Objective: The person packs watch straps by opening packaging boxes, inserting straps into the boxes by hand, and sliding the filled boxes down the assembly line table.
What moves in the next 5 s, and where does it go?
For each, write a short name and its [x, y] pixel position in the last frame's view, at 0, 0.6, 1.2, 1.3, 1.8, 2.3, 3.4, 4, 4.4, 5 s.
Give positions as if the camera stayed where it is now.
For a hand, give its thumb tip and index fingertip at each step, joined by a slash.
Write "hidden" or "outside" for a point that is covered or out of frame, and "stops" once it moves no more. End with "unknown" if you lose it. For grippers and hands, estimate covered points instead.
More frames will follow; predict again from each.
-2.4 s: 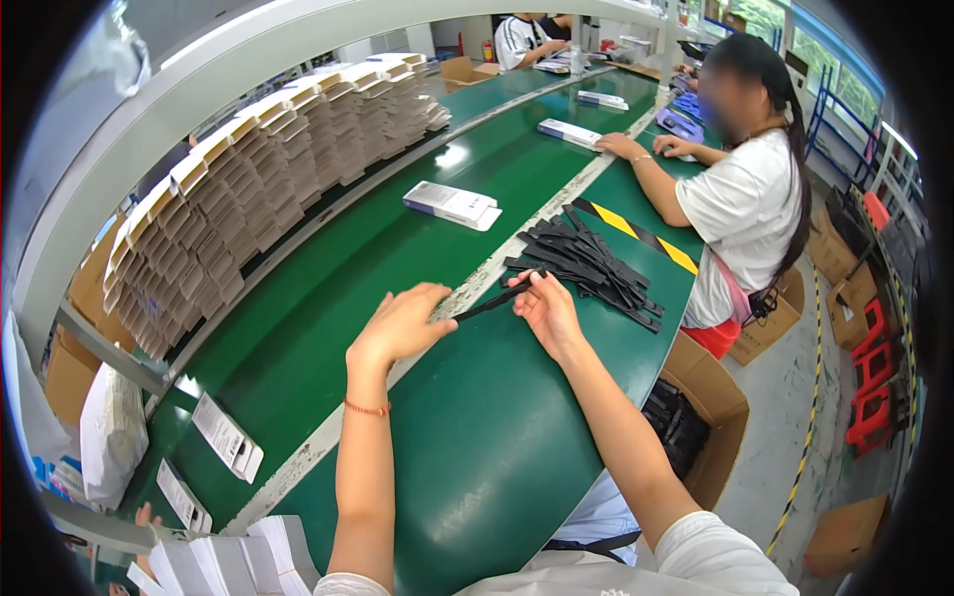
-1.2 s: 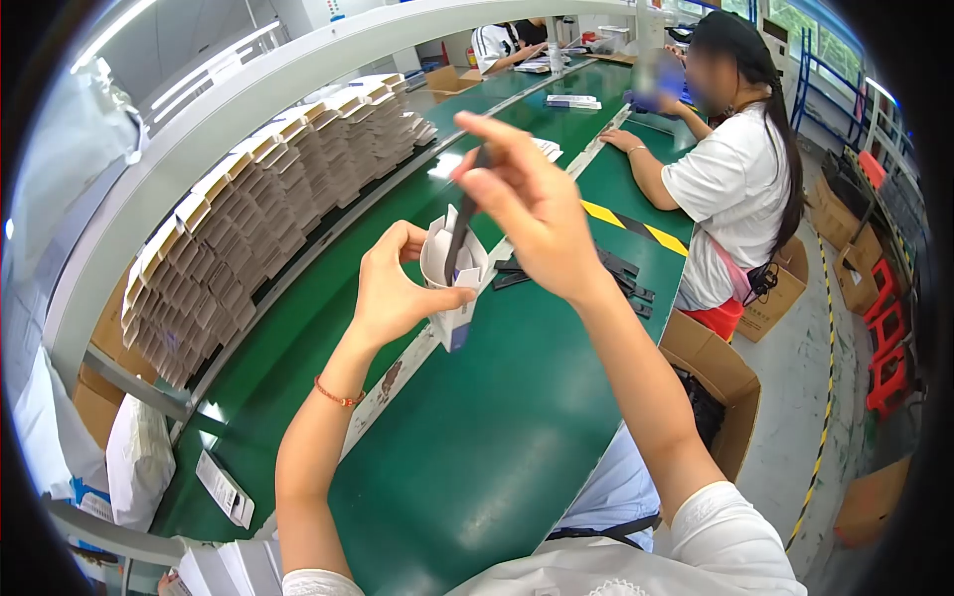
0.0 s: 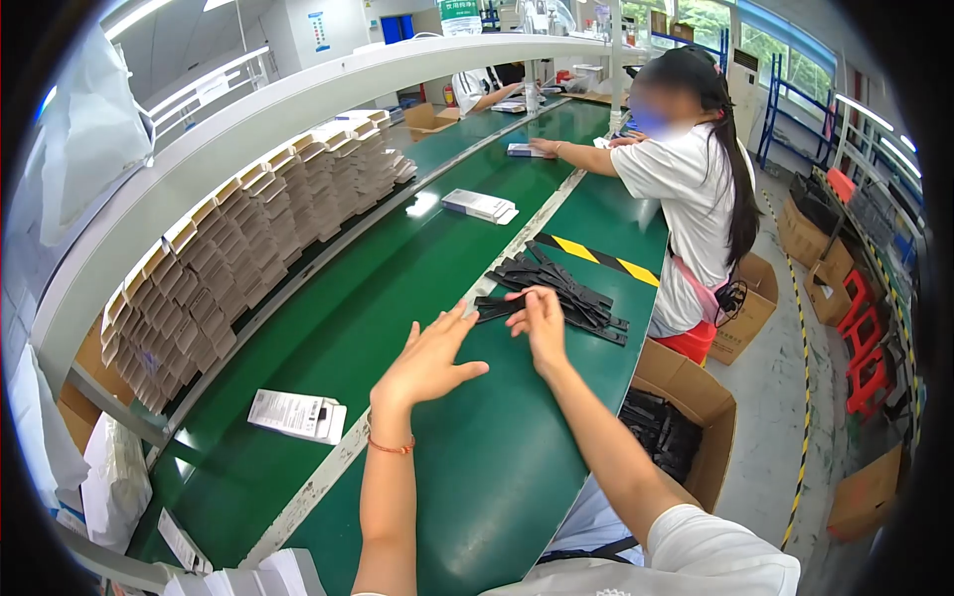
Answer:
white and purple packaging box: [479, 206] [479, 206] [479, 206] [479, 206] [479, 206] [479, 206] [443, 313] [309, 394] [245, 458] [245, 458]
black watch strap: [502, 308] [480, 358] [482, 361] [484, 365] [487, 365] [485, 362] [454, 237] hidden hidden hidden
left hand: [478, 370]/[468, 314] [448, 382]/[438, 335] [441, 380]/[429, 337] [440, 380]/[429, 338] unknown
right hand: [531, 292]/[523, 293] [505, 312]/[489, 309] [503, 310]/[488, 308] [503, 310]/[488, 308] [505, 309]/[490, 308] [503, 308]/[489, 303] [462, 215]/[465, 165] [539, 309]/[537, 293] [523, 304]/[525, 294] [493, 319]/[496, 318]

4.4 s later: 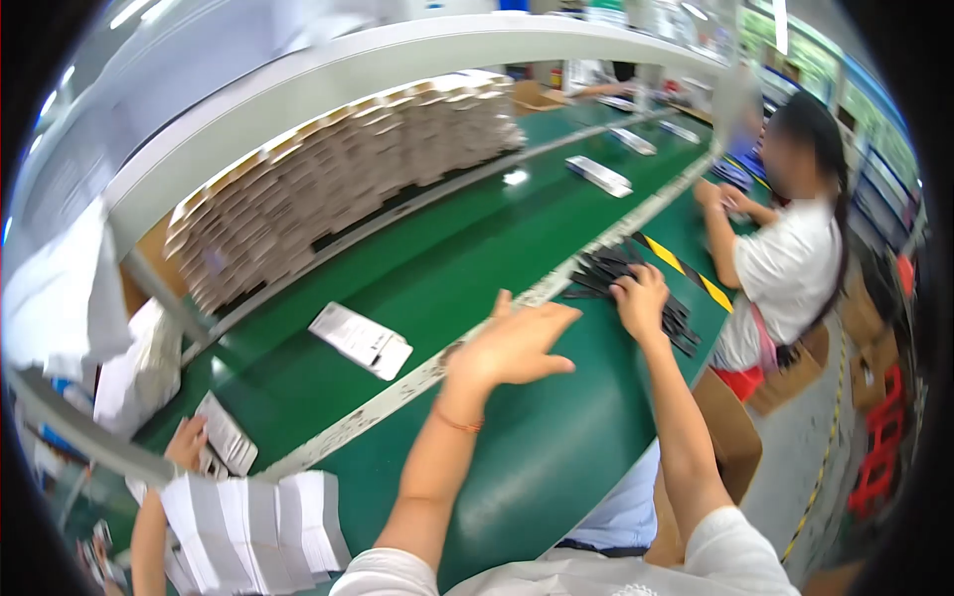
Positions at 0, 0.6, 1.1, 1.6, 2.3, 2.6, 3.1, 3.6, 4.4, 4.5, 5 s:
white and purple packaging box: [599, 176] [599, 176] [599, 176] [599, 176] [599, 176] [599, 176] [599, 176] [599, 176] [498, 234] [499, 235] [612, 249]
black watch strap: hidden [563, 297] [578, 307] [561, 318] [569, 303] [566, 305] [558, 305] [560, 299] [573, 287] [579, 280] [591, 217]
left hand: [563, 367]/[568, 312] [537, 381]/[531, 332] [543, 377]/[540, 325] unknown
right hand: [614, 291]/[617, 282] [586, 297]/[587, 296] [594, 291]/[586, 293] [587, 292]/[581, 301] [586, 294]/[577, 295] [589, 293]/[579, 295] [586, 294]/[579, 295] [582, 296]/[578, 295] [575, 292]/[579, 278] [585, 287]/[594, 268] [599, 229]/[606, 172]

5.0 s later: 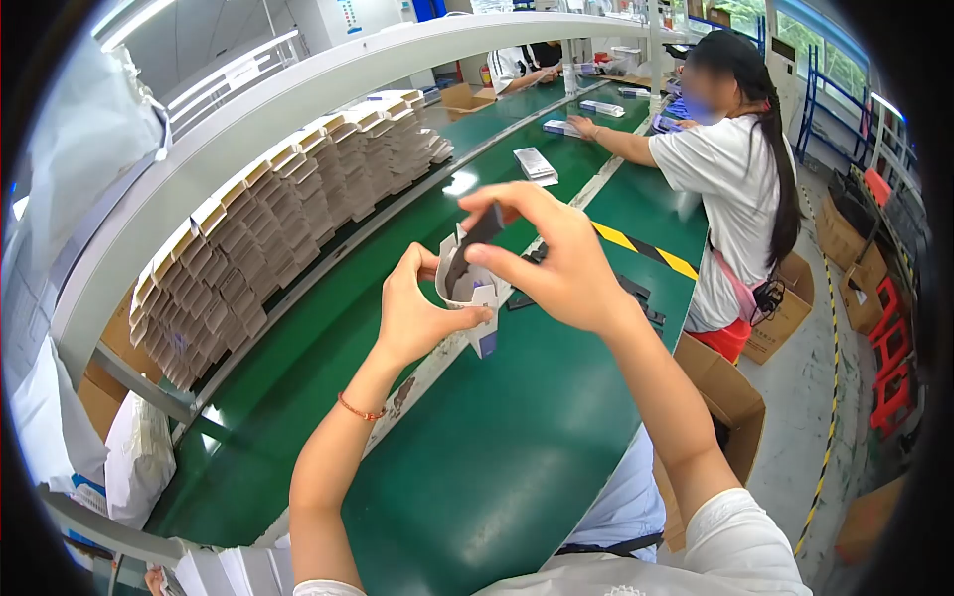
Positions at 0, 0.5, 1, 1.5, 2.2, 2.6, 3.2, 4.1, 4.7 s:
white and purple packaging box: [471, 295] [359, 348] [263, 435] stops
white and purple packaging box: [535, 165] [535, 165] [535, 165] [535, 165] [535, 165] [535, 165] [535, 165] [451, 244] [470, 296]
black watch strap: hidden hidden [544, 283] [508, 304] [509, 309] [516, 323] [519, 335] [523, 306] [531, 257]
left hand: [481, 309]/[441, 277] [365, 362]/[352, 316] [518, 396]/[516, 327] [466, 374]/[444, 326] [465, 372]/[446, 326] [462, 370]/[444, 325] [449, 355]/[432, 325] [434, 269]/[454, 258] [446, 318]/[430, 269]
right hand: [483, 256]/[476, 190] [564, 281]/[562, 266] [563, 288]/[563, 280] [532, 298]/[534, 292] [548, 289]/[542, 287] [554, 288]/[541, 285] [552, 288]/[535, 283] [551, 280]/[537, 271] [580, 237]/[572, 196]

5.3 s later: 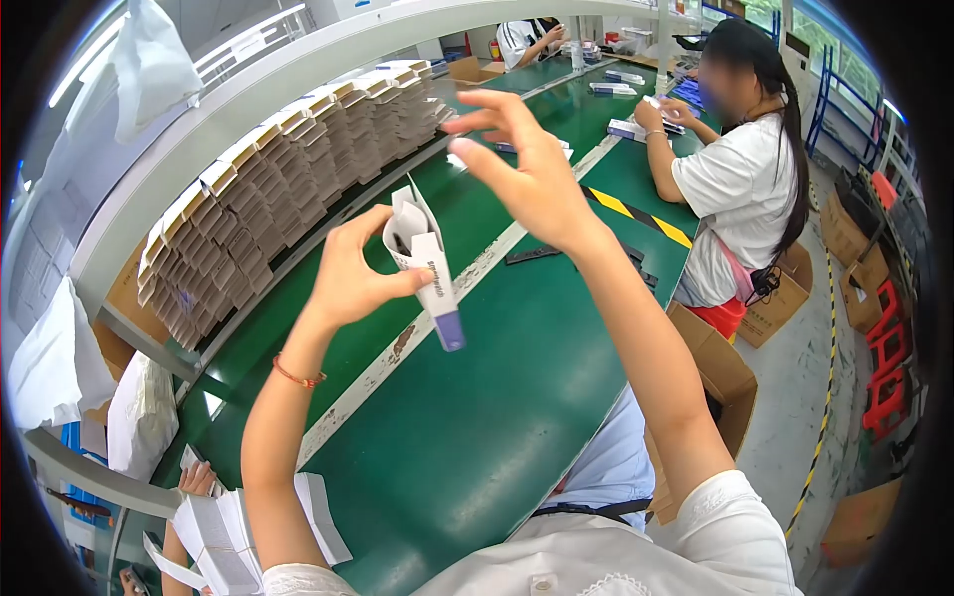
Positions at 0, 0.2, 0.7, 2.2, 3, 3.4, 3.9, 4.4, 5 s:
white and purple packaging box: [426, 268] [369, 281] [273, 375] stops
white and purple packaging box: [555, 148] [555, 148] [555, 148] [555, 148] [465, 199] [478, 190] [473, 221] [352, 283] [287, 349]
black watch strap: [532, 255] [532, 255] [526, 263] [540, 253] [529, 250] [566, 206] [466, 163] hidden hidden
left hand: [423, 278]/[410, 232] [356, 313]/[360, 262] [461, 275]/[477, 269] [325, 218]/[378, 181] [468, 231]/[477, 193] [490, 217]/[481, 183] [486, 245]/[454, 206] [380, 308]/[379, 256] [567, 320]/[558, 268]
right hand: [462, 154]/[468, 104] [524, 214]/[521, 201] [534, 263]/[528, 254] [554, 237]/[564, 227] [549, 235]/[568, 213] [580, 211]/[607, 190] [478, 166]/[492, 112] [519, 247]/[521, 230] [534, 259]/[531, 252]

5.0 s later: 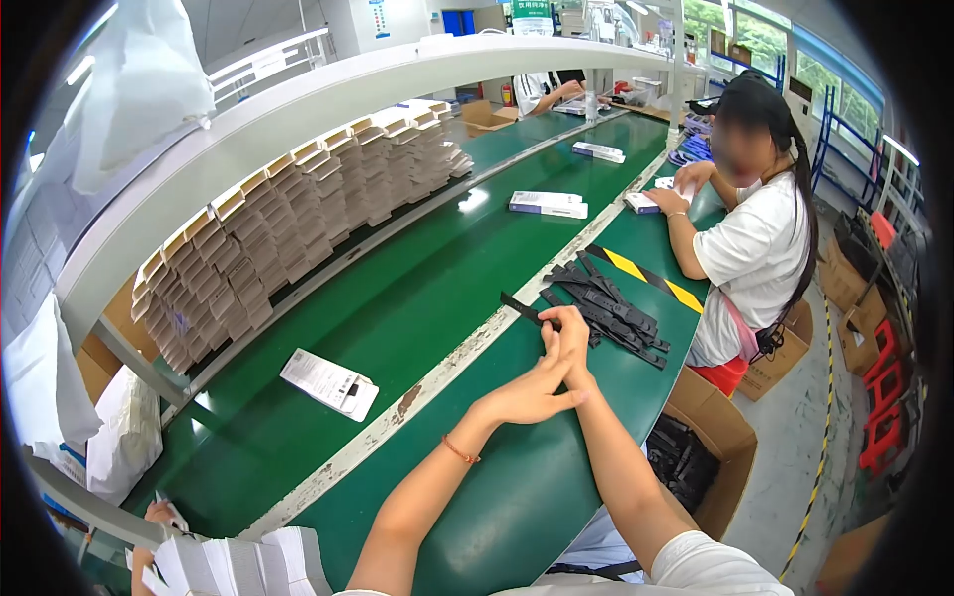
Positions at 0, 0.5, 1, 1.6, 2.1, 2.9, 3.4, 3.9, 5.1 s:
white and purple packaging box: [547, 204] [547, 204] [547, 204] [547, 204] [547, 204] [547, 204] [514, 251] [652, 336] [317, 410]
black watch strap: [526, 310] [513, 320] [505, 322] [510, 318] [508, 331] [525, 348] [569, 276] [535, 258] hidden
left hand: [586, 394]/[577, 338] [590, 385]/[605, 372] [526, 414]/[526, 366] [461, 377]/[452, 343] [452, 375]/[445, 340] [483, 308]/[489, 268] [485, 291]/[484, 250] [520, 335]/[492, 296] [436, 383]/[440, 329]
right hand: [549, 324]/[547, 317] [540, 328]/[536, 324] [522, 322]/[530, 314] [529, 316]/[533, 303] [533, 312]/[537, 301] [553, 301]/[548, 294] [597, 278]/[605, 256] [548, 246]/[556, 193] [573, 332]/[576, 323]

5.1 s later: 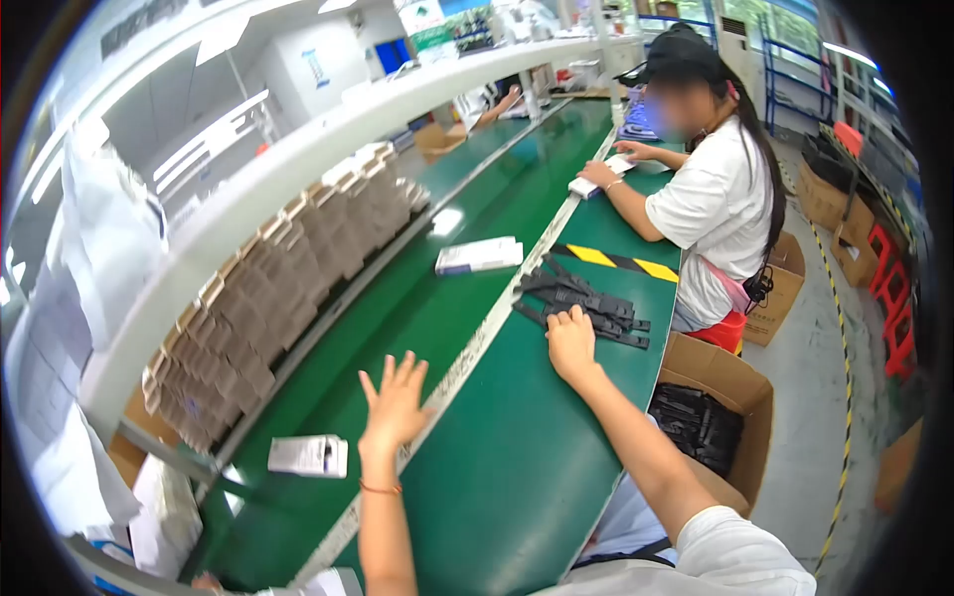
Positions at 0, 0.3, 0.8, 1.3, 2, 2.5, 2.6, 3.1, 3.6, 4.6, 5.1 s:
white and purple packaging box: [479, 255] [479, 255] [479, 255] [479, 255] [454, 309] [425, 404] [405, 411] [337, 415] [307, 454] stops
black watch strap: [538, 317] [513, 330] [494, 339] [519, 349] [532, 306] [423, 337] [418, 340] hidden hidden hidden hidden
black watch strap: hidden hidden hidden hidden hidden hidden hidden hidden [560, 325] [511, 325] [508, 330]
left hand: [427, 415]/[420, 364] [476, 377]/[461, 336] [465, 384]/[448, 350] [464, 351]/[456, 314] [469, 326]/[440, 301] [460, 386]/[420, 360] [445, 388]/[407, 362] [391, 416]/[370, 372] [477, 405]/[462, 367] [463, 411]/[452, 376] unknown
right hand: [550, 336]/[551, 326] [531, 333]/[530, 323] [510, 335]/[507, 327] [546, 296]/[535, 297] [582, 273]/[567, 259] [427, 303]/[415, 270] [435, 296]/[428, 266] [551, 322]/[552, 305] [560, 324]/[557, 310] [540, 295]/[532, 288] [549, 291]/[532, 293]

